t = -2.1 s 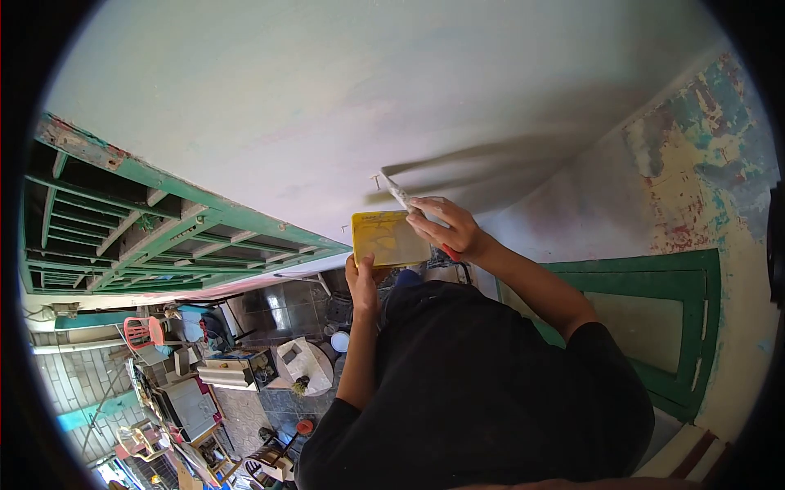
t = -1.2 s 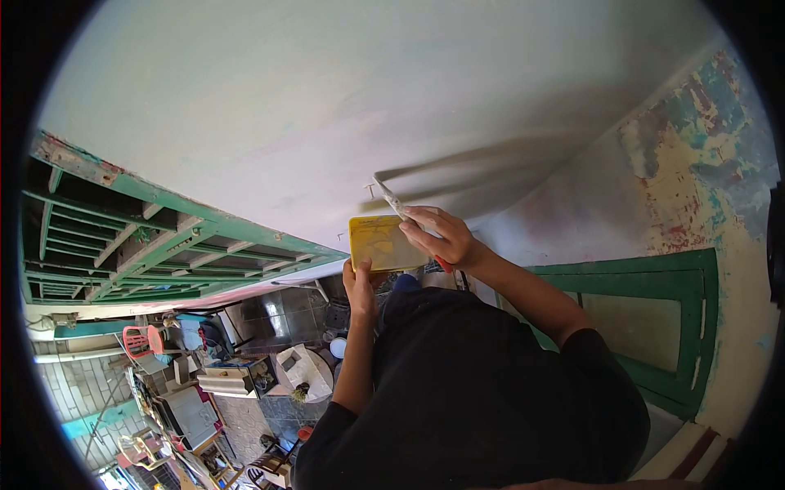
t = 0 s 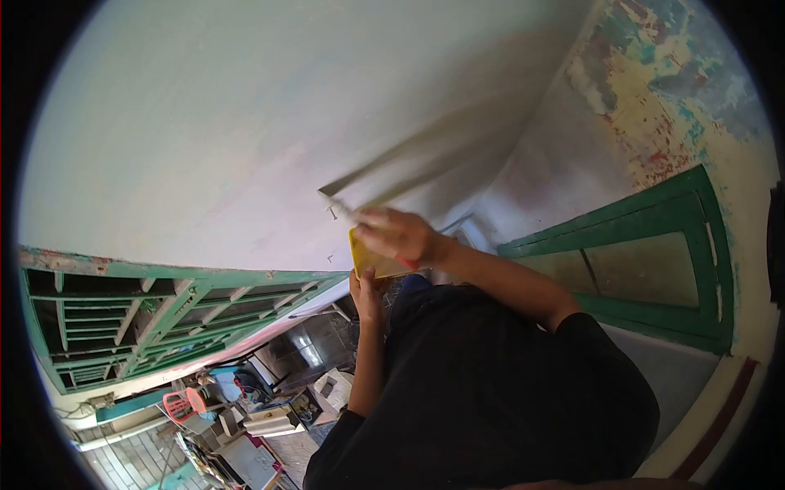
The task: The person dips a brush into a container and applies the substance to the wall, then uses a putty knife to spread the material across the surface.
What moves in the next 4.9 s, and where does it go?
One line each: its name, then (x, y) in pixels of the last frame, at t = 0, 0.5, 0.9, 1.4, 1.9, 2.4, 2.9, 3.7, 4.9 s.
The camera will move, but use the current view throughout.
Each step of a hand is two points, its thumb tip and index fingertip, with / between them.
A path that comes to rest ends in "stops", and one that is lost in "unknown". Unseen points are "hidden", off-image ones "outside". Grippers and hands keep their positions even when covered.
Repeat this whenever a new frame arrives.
yellow plastic paint container: (384, 255) (392, 254) (397, 250) (405, 241) (399, 254) (380, 263) (374, 272) (363, 297) (362, 287)
paintbrush with red-tipped handle: (356, 220) (387, 207) (425, 161) (325, 245) (431, 202) (504, 165) (414, 194) (341, 256) (446, 171)
left hand: (367, 267)/(368, 259) (370, 268)/(371, 260) (373, 268)/(373, 260) (379, 265)/(379, 256) (377, 272)/(379, 261) (362, 283)/(364, 272) (360, 293)/(364, 280) (354, 314)/(356, 302) (351, 310)/(353, 296)
right hand: (373, 244)/(360, 231) (384, 228)/(379, 215) (429, 170)/(430, 161) (339, 257)/(324, 247) (434, 220)/(431, 209) (490, 172)/(488, 163) (418, 203)/(411, 194) (356, 268)/(341, 267) (447, 185)/(440, 173)

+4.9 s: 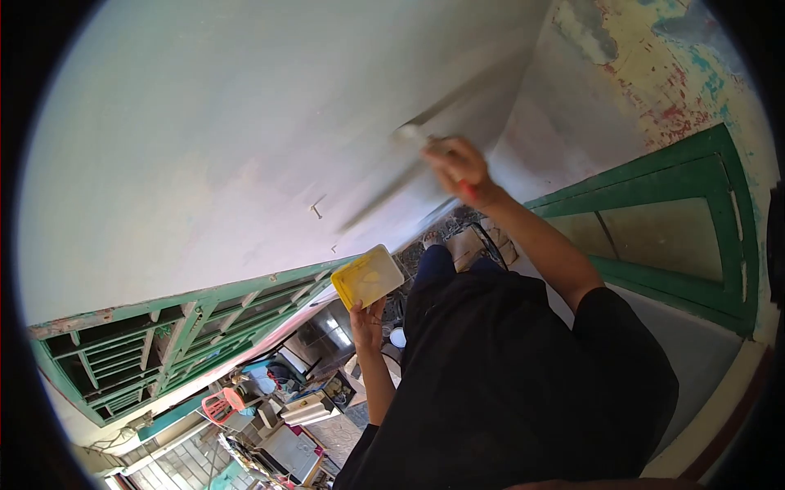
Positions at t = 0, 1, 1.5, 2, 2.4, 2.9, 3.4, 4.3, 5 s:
yellow plastic paint container: (367, 277) (364, 284) (366, 288) (374, 275) (391, 251) (389, 251) (394, 248) (374, 272) (371, 263)
paintbrush with red-tipped handle: (430, 148) (447, 157) (350, 251) (496, 160) (498, 181) (488, 183) (480, 196) (422, 186) (447, 175)
left hand: (358, 303)/(359, 287) (357, 310)/(358, 294) (358, 311)/(359, 297) (365, 299)/(366, 284) (378, 274)/(380, 260) (375, 274)/(378, 260) (381, 270)/(382, 255) (365, 298)/(362, 278) (359, 287)/(358, 268)
right hand: (434, 164)/(423, 152) (447, 172)/(437, 161) (362, 267)/(351, 266) (504, 156)/(499, 154) (515, 177)/(505, 181) (507, 187)/(497, 184) (492, 199)/(484, 195) (418, 195)/(416, 202) (448, 180)/(447, 182)

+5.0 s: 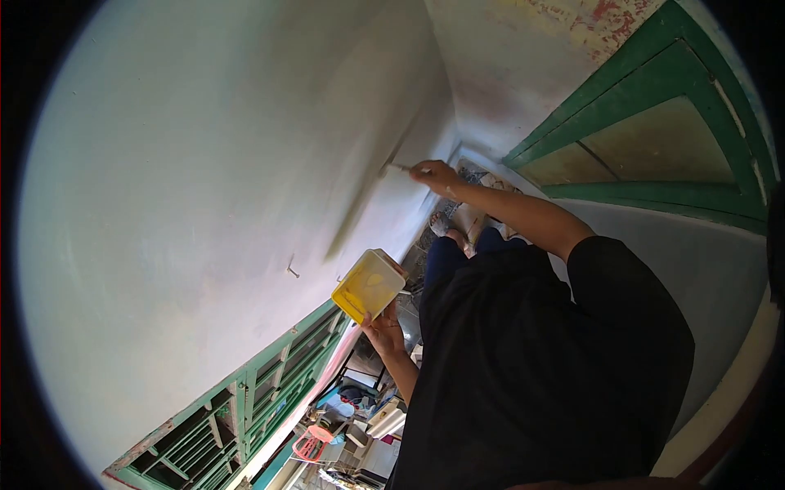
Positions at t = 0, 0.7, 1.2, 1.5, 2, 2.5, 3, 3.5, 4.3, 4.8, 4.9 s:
yellow plastic paint container: (369, 287) (368, 288) (375, 304) (372, 311) (372, 308) (371, 302) (371, 306) (375, 305) (377, 284) (385, 258) (392, 245)
paintbrush with red-tipped handle: (408, 170) (380, 220) (384, 201) (377, 218) (392, 196) (427, 166) (386, 212) (360, 258) (356, 196) (354, 245) (365, 190)
left hand: (365, 314)/(360, 295) (364, 317)/(358, 296) (373, 331)/(369, 312) (370, 336)/(366, 317) (369, 335)/(366, 316) (366, 328)/(365, 309) (368, 333)/(366, 314) (373, 331)/(373, 312) (372, 312)/(373, 290) (376, 280)/(380, 260) (379, 273)/(383, 253)
right hand: (410, 176)/(412, 176) (386, 231)/(377, 224) (387, 215)/(380, 194) (387, 226)/(373, 218) (395, 210)/(388, 191) (422, 187)/(413, 168) (396, 216)/(377, 208) (376, 257)/(358, 249) (370, 206)/(364, 196) (376, 242)/(369, 236) (381, 200)/(377, 192)

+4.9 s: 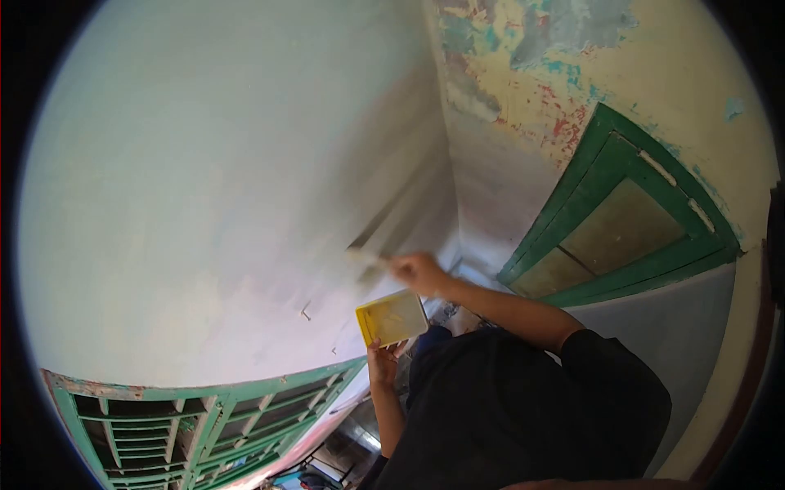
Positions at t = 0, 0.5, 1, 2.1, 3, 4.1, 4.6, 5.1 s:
yellow plastic paint container: (391, 318) (397, 312) (451, 268) (506, 250) (506, 245) (498, 237) (489, 232) (484, 228)
paintbrush with red-tipped handle: (380, 262) (373, 291) (491, 235) (517, 226) (546, 254) (541, 261) (531, 251) (534, 256)
left hand: (377, 339)/(382, 326) (388, 315)/(394, 301) (417, 271)/(430, 264) (487, 263)/(487, 242) (486, 258)/(485, 234) (472, 244)/(473, 235) (464, 239)/(465, 233) (456, 236)/(459, 228)
right hand: (392, 272)/(389, 266) (382, 299)/(374, 289) (508, 248)/(510, 240) (525, 236)/(534, 240) (556, 265)/(564, 265) (563, 263)/(565, 285) (541, 261)/(543, 276) (548, 270)/(551, 258)

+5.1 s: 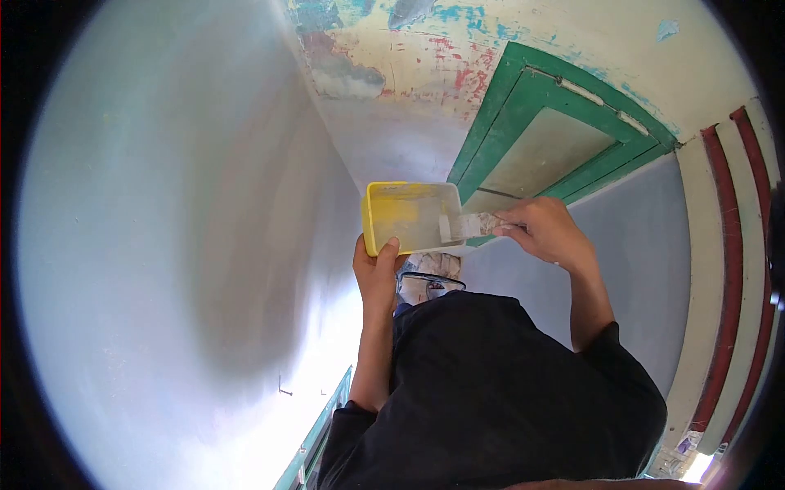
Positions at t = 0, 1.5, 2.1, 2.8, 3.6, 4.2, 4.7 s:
yellow plastic paint container: (413, 217) (393, 227) (382, 251) (390, 247) (390, 249) (395, 252) (387, 257)
paintbrush with red-tipped handle: (482, 225) (451, 180) (311, 77) (304, 78) (377, 104) (335, 107) (367, 109)
left hand: (388, 239)/(386, 227) (369, 248)/(370, 240) (359, 275)/(360, 264) (364, 271)/(366, 260) (368, 273)/(368, 262) (373, 274)/(374, 264) (364, 278)/(366, 268)
right hand: (503, 234)/(500, 220) (459, 197)/(453, 207) (305, 83)/(307, 110) (300, 87)/(302, 114) (377, 98)/(371, 129) (331, 117)/(336, 150) (364, 111)/(367, 141)

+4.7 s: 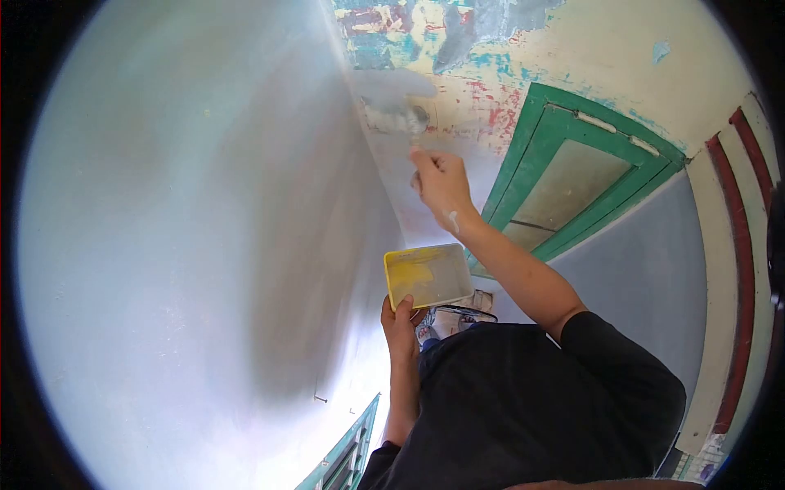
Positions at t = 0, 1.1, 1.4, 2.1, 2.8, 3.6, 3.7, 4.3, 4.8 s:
yellow plastic paint container: (428, 277) (436, 274) (437, 271) (424, 274) (428, 273) (439, 268) (438, 266) (441, 263) (456, 258)
paintbrush with red-tipped handle: (416, 142) (385, 132) (389, 129) (472, 146) (472, 144) (436, 123) (455, 103) (443, 129) (543, 132)
left hand: (407, 295)/(408, 287) (413, 293)/(413, 283) (413, 291)/(413, 281) (402, 295)/(402, 285) (407, 295)/(406, 285) (417, 288)/(416, 277) (417, 287)/(415, 275) (418, 283)/(417, 271) (431, 276)/(431, 265)
right hand: (414, 144)/(416, 170) (380, 142)/(390, 169) (386, 144)/(396, 169) (464, 154)/(461, 178) (484, 160)/(486, 178) (440, 140)/(446, 140) (452, 115)/(455, 119) (457, 142)/(467, 139) (545, 149)/(554, 156)

